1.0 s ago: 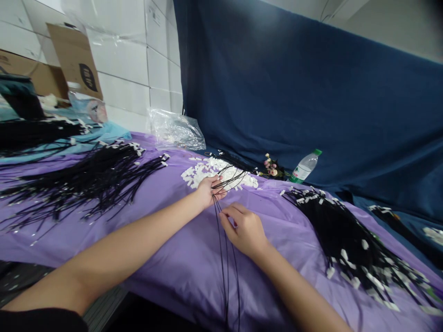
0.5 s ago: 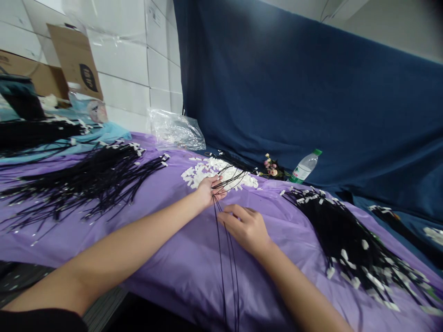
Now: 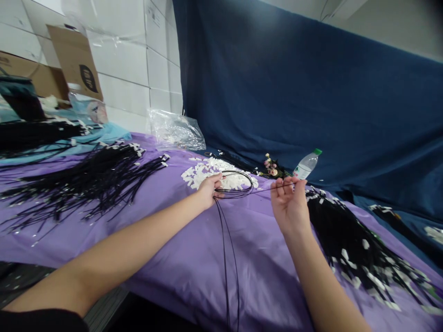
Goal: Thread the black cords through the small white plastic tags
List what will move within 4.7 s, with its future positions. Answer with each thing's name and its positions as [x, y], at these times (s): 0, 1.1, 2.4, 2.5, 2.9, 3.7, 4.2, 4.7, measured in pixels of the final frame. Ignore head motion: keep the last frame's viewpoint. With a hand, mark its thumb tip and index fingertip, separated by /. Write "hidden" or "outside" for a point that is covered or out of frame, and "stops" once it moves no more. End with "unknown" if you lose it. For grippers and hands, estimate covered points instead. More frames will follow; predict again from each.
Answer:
small bunch of black cords: [230, 192] [235, 211] [235, 214] [235, 214] [235, 213] [235, 198] stops
left hand: [224, 173]/[224, 177] [241, 183]/[243, 187] [243, 187]/[243, 192] [242, 187]/[243, 192] [243, 187]/[242, 190] [232, 178]/[232, 181] stops
right hand: [306, 178]/[293, 180] [250, 195]/[246, 198] [249, 197]/[244, 199] [249, 197]/[244, 199] [247, 197]/[244, 196] [241, 203]/[245, 187] [237, 210]/[245, 186] [242, 201]/[249, 185]

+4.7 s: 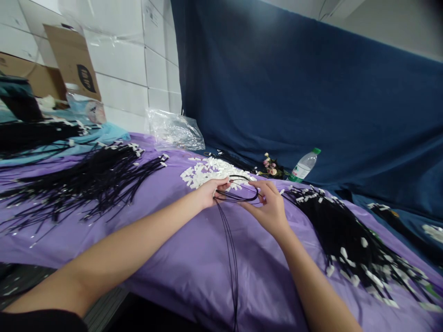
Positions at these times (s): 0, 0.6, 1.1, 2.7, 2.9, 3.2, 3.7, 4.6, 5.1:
left hand: [229, 179]/[232, 182] [229, 179]/[231, 182] [225, 174]/[226, 177] [228, 176]/[230, 180] [226, 170]/[225, 174] [222, 167]/[223, 171] [221, 167]/[221, 170] [229, 174]/[224, 177] [229, 171]/[225, 178]
right hand: [240, 201]/[248, 184] [243, 200]/[250, 190] [248, 199]/[250, 190] [269, 190]/[273, 184] [265, 190]/[268, 184] [253, 196]/[255, 188] [254, 194]/[256, 185] [232, 201]/[230, 188] [246, 197]/[250, 178]

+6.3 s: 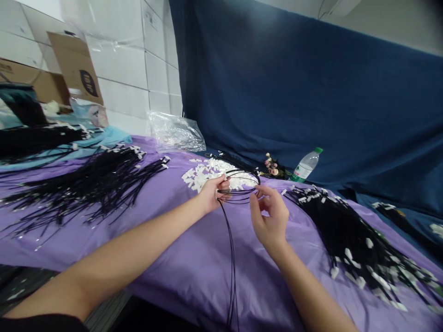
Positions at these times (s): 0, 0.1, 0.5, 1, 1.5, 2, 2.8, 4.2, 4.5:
small bunch of black cords: [235, 194] [235, 193] [234, 196] [236, 197] [236, 197] [236, 196] [239, 209] [237, 212] [234, 205]
left hand: [227, 175]/[228, 181] [226, 175]/[228, 180] [227, 175]/[225, 180] [233, 179]/[228, 183] [234, 180]/[228, 184] [229, 177]/[226, 182] [237, 183]/[232, 189] [240, 185]/[238, 189] unknown
right hand: [253, 197]/[255, 189] [251, 200]/[252, 194] [227, 212]/[225, 211] [230, 209]/[227, 213] [230, 206]/[229, 208] [274, 179]/[268, 180] [252, 198]/[250, 200] [246, 197]/[245, 196] [246, 205]/[240, 202]

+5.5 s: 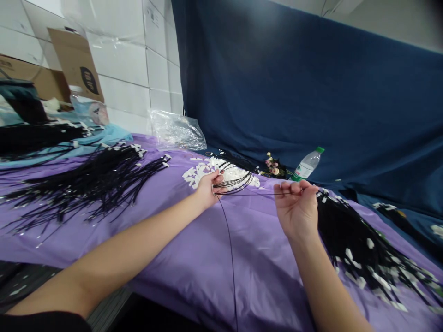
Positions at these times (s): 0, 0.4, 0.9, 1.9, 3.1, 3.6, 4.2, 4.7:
small bunch of black cords: [230, 185] [239, 199] [240, 205] [240, 212] [235, 187] [240, 195] [241, 204] [242, 207]
left hand: [221, 169]/[222, 174] [230, 175]/[229, 178] [237, 180]/[236, 185] [240, 184]/[241, 191] [222, 168]/[220, 174] [232, 174]/[233, 178] [238, 180]/[240, 185] [242, 182]/[244, 187]
right hand: [310, 186]/[290, 189] [248, 198]/[249, 202] [249, 196]/[247, 200] [249, 196]/[246, 199] [247, 200]/[243, 199] [265, 186]/[264, 183] [247, 195]/[247, 198] [248, 193]/[247, 198]

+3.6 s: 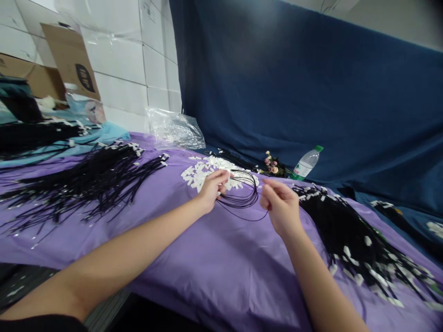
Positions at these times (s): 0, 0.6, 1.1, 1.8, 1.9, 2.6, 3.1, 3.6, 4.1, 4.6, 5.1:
small bunch of black cords: [239, 194] [240, 203] [240, 206] [237, 181] [230, 176] [245, 191] [241, 184] [239, 181] [240, 181] [236, 180] [234, 182]
left hand: [230, 173]/[231, 177] [237, 179]/[238, 184] [240, 181]/[242, 186] [224, 172]/[226, 175] [223, 175]/[225, 175] [234, 176]/[233, 182] [226, 169]/[224, 173] [224, 166]/[223, 172] [222, 164]/[221, 172] [214, 166]/[219, 170] [218, 166]/[221, 175]
right hand: [263, 185]/[263, 182] [246, 194]/[246, 197] [247, 192]/[246, 197] [279, 181]/[275, 182] [269, 182]/[265, 185] [263, 186]/[255, 186] [251, 189]/[250, 185] [265, 182]/[253, 192] [223, 216]/[224, 220] [217, 227]/[222, 221] [256, 196]/[258, 190]

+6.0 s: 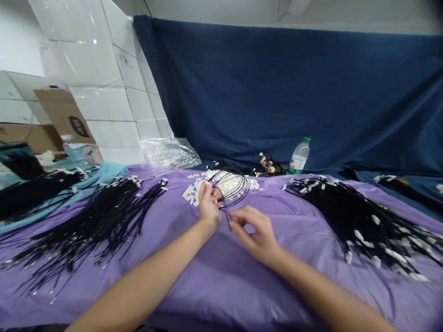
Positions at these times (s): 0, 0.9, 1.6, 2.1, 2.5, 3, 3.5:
right hand: [232, 224]/[226, 218] [245, 219]/[236, 214] [253, 198]/[257, 193] [250, 199]/[250, 198] [224, 238]/[218, 232] [203, 264]/[200, 240] [259, 199]/[258, 197]

